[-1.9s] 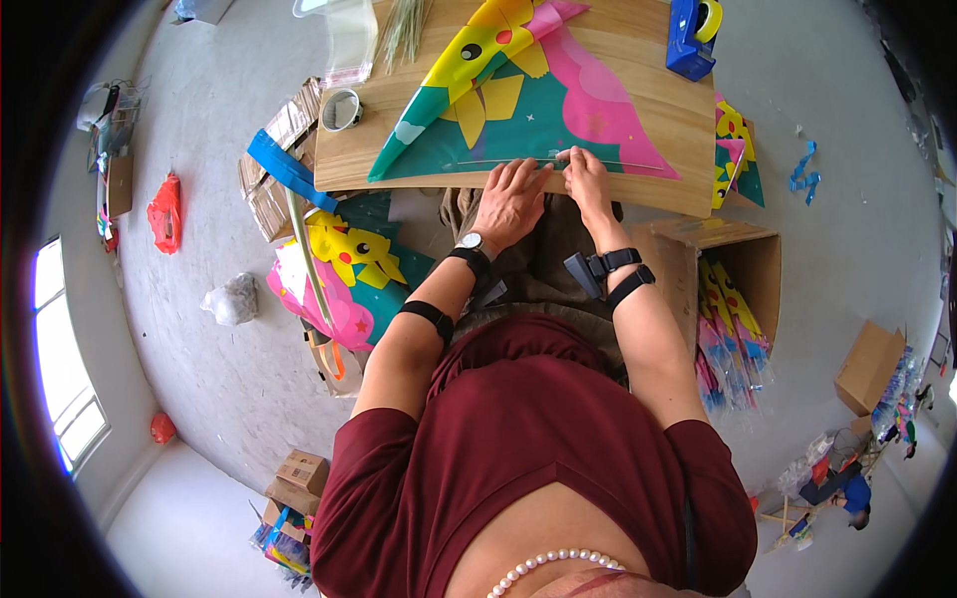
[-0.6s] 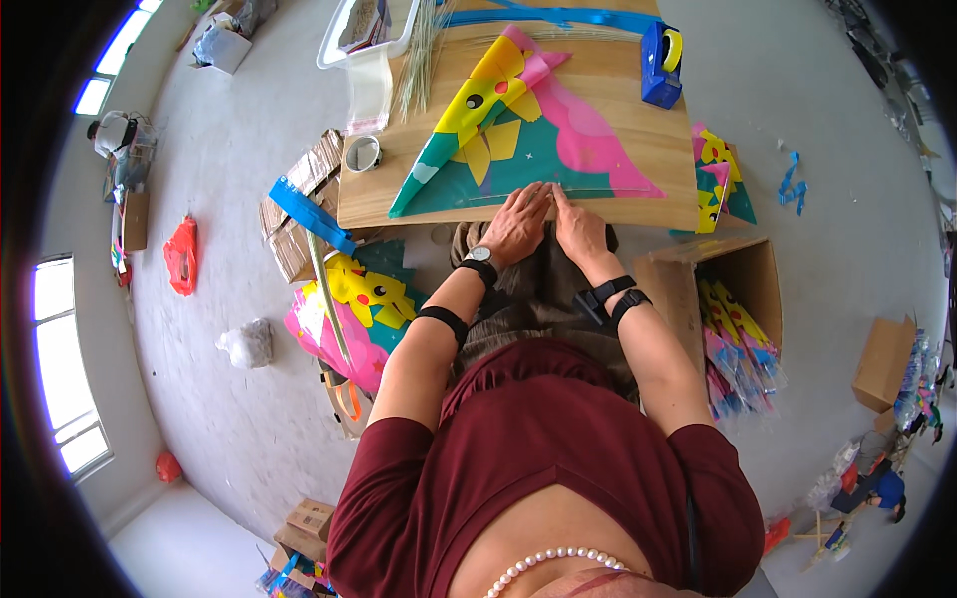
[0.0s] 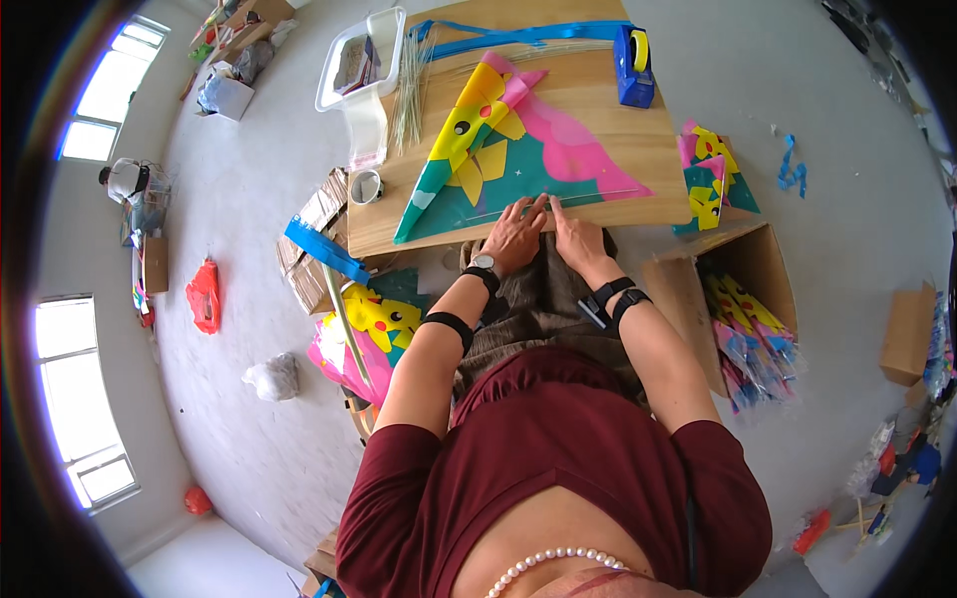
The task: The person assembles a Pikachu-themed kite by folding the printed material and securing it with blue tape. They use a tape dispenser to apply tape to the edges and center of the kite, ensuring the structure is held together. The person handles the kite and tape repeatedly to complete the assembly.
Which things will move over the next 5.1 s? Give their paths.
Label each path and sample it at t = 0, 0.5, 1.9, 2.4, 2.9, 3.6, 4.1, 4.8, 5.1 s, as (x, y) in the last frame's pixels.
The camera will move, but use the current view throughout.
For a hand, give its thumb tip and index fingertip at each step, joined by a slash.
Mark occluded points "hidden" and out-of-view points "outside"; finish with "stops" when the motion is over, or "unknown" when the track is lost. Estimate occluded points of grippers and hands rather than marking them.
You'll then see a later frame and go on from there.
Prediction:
Pikachu kite: (516, 152) (505, 154) (493, 178) (509, 173) (543, 129) (526, 145) (547, 146) (557, 121) (553, 122)
left hand: (533, 235)/(542, 214) (525, 239)/(533, 205) (459, 220)/(453, 194) (443, 190)/(448, 168) (335, 180)/(347, 169) (372, 109)/(368, 109) (416, 139)/(414, 128) (504, 194)/(501, 159) (529, 213)/(516, 177)
right hand: (560, 219)/(556, 188) (556, 219)/(563, 189) (587, 231)/(583, 221) (604, 217)/(599, 210) (777, 158)/(776, 150) (700, 49)/(694, 38) (676, 50)/(679, 43) (644, 48)/(649, 44) (618, 64)/(627, 64)

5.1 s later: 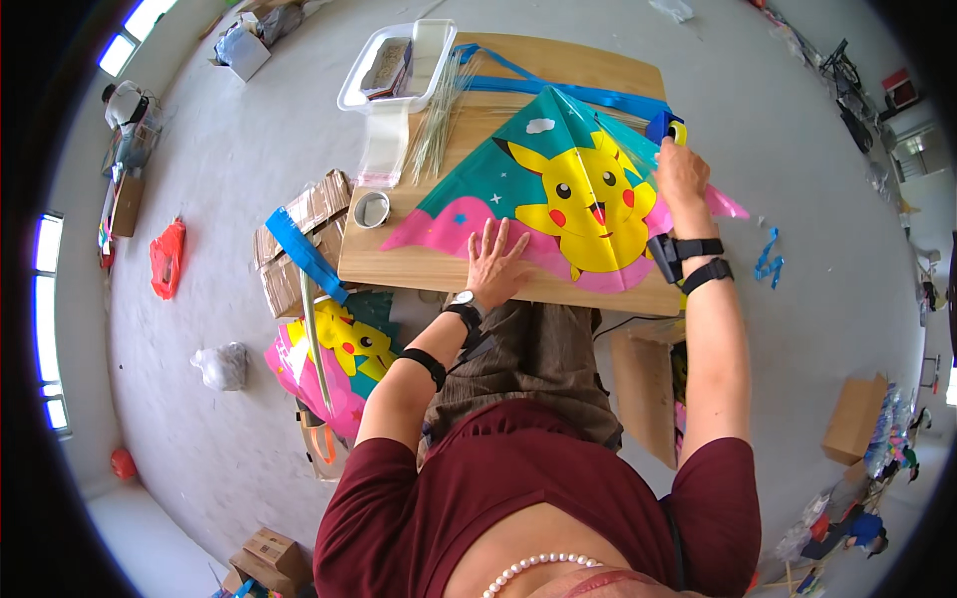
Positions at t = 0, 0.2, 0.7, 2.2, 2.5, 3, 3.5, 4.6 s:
Pikachu kite: (580, 191) (552, 193) (534, 208) (537, 207) stops
blue ribbon strip: hidden hidden hidden hidden (510, 62) (515, 66) (540, 54) (558, 43)
left hand: (531, 272)/(527, 234) (538, 271)/(532, 233) (506, 259)/(505, 232) (494, 142)/(482, 143) (547, 99)/(551, 93) (557, 87)/(551, 88) (546, 66)/(538, 73) (568, 39)/(547, 48)
right hand: (657, 152)/(666, 154) (624, 182)/(632, 184) (562, 228)/(571, 231) (577, 246)/(587, 239) (575, 249)/(585, 240) stops

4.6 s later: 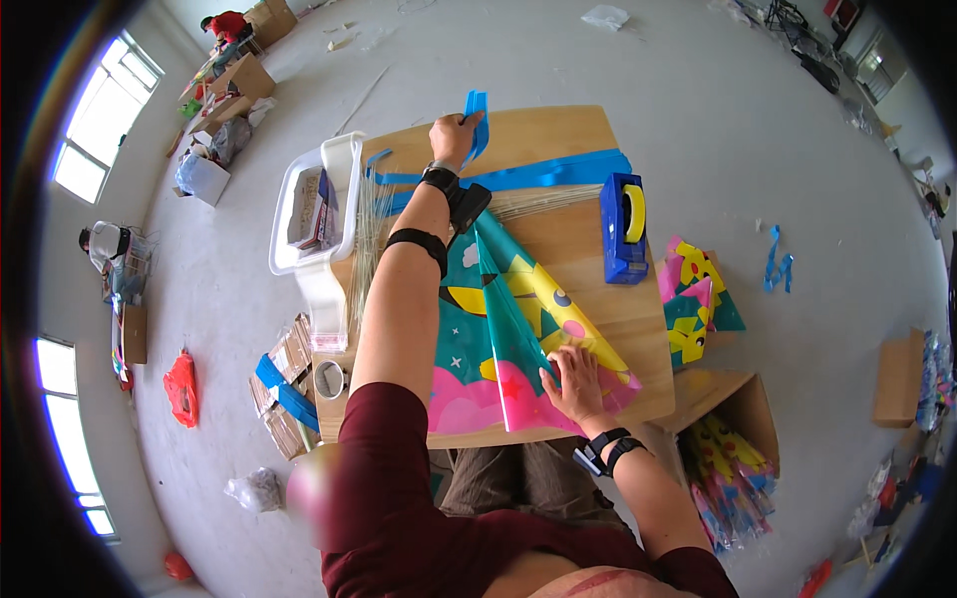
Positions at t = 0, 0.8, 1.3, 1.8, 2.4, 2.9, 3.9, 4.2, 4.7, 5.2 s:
Pikachu kite: (505, 332) (501, 330) (499, 332) (505, 351) stops
blue ribbon strip: (476, 123) (344, 93) (183, 187) (373, 467) (455, 540) (509, 538) (538, 489) stops
left hand: (484, 116)/(464, 135) (319, 78)/(330, 72) (92, 239)/(115, 189) (332, 477)/(353, 449) (412, 510)/(442, 492) (525, 509)/(546, 514) (531, 434)/(539, 437) (552, 433)/(549, 438) (549, 427)/(545, 433) (546, 427)/(544, 433)
right hand: (544, 372)/(553, 359) (548, 369)/(557, 356) (543, 358)/(555, 343) (442, 502)/(406, 457) (640, 513)/(623, 462) (604, 503)/(600, 495) (559, 429)/(560, 431) (560, 423)/(561, 425) (578, 437)/(577, 424) (574, 442)/(566, 420)

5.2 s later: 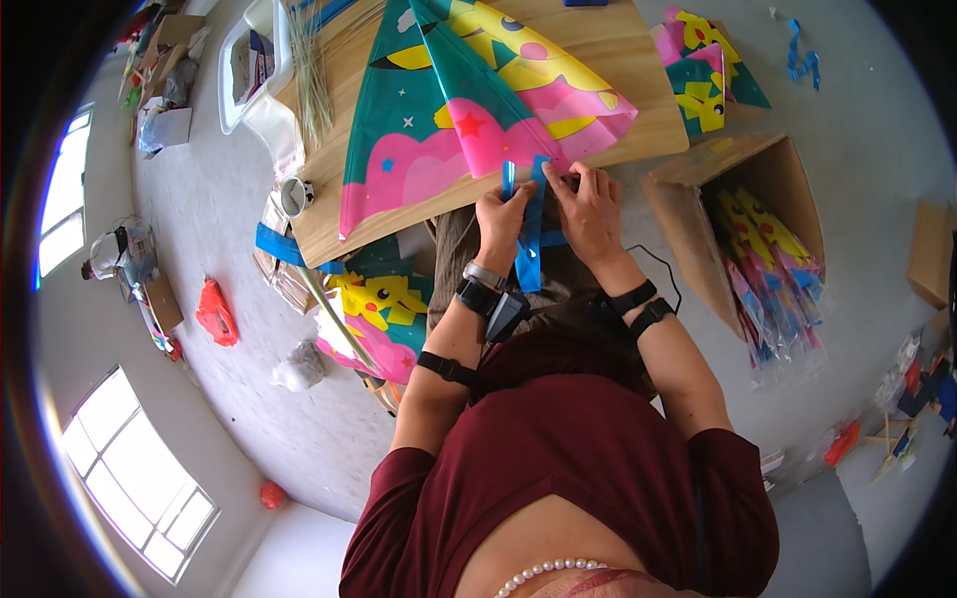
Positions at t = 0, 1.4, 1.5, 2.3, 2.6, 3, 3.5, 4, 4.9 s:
blue ribbon strip: (529, 247) (540, 217) (540, 217) (547, 223) (548, 221) (557, 223) stops
left hand: (532, 182)/(532, 192) (524, 206)/(531, 170) (524, 207)/(532, 170) stops
right hand: (567, 194)/(548, 165) (565, 193)/(547, 164) (565, 193)/(547, 164) (573, 193)/(548, 162) (574, 193)/(549, 163) (582, 155)/(575, 134) (634, 1)/outside outside outside

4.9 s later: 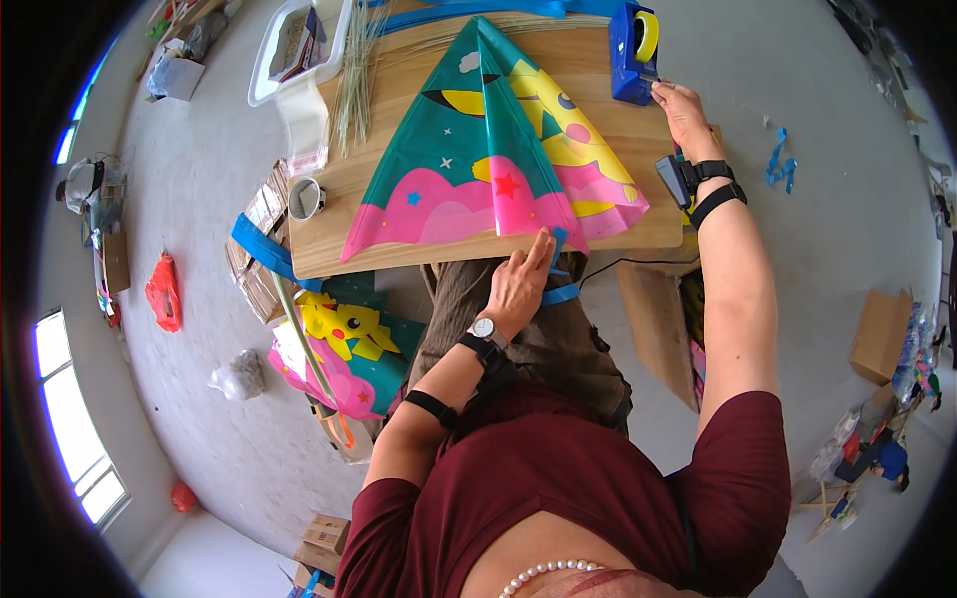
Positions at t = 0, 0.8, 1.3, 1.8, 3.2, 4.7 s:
piece of clear tape: hidden (637, 105) (574, 226) (565, 231) stops
right hand: (652, 81)/(650, 80) (639, 104)/(635, 106) (588, 227)/(571, 228) (580, 231)/(567, 235) (570, 235)/(566, 227) (578, 251)/(564, 227)

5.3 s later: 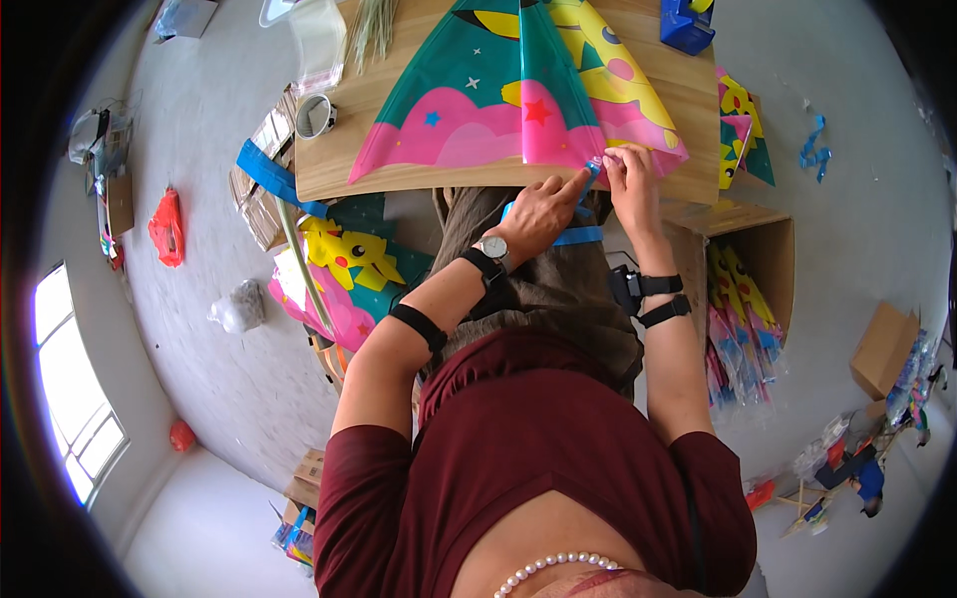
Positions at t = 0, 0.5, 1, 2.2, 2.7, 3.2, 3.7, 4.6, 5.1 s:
Pikachu kite: (529, 90) (529, 90) (529, 90) (529, 90) (530, 84) (529, 69) (547, 68) (503, 76) (503, 76)
blue ribbon strip: (579, 233) (579, 234) (579, 233) (578, 233) (575, 234) (553, 229) (494, 210) (457, 218) (452, 217)
left hand: (563, 209)/(583, 177) (565, 208)/(581, 180) (565, 209)/(581, 183) (561, 210)/(579, 182) (558, 205)/(578, 177) (533, 182)/(539, 157) (382, 180)/(403, 172) (394, 182)/(405, 186) (391, 176)/(399, 181)
right hand: (605, 160)/(611, 152) (598, 154)/(603, 151) (601, 157)/(603, 153) (594, 159)/(626, 136) (601, 146)/(625, 134) (611, 145)/(629, 127) (636, 145)/(655, 127) (402, 155)/(411, 154) (396, 151)/(402, 145)

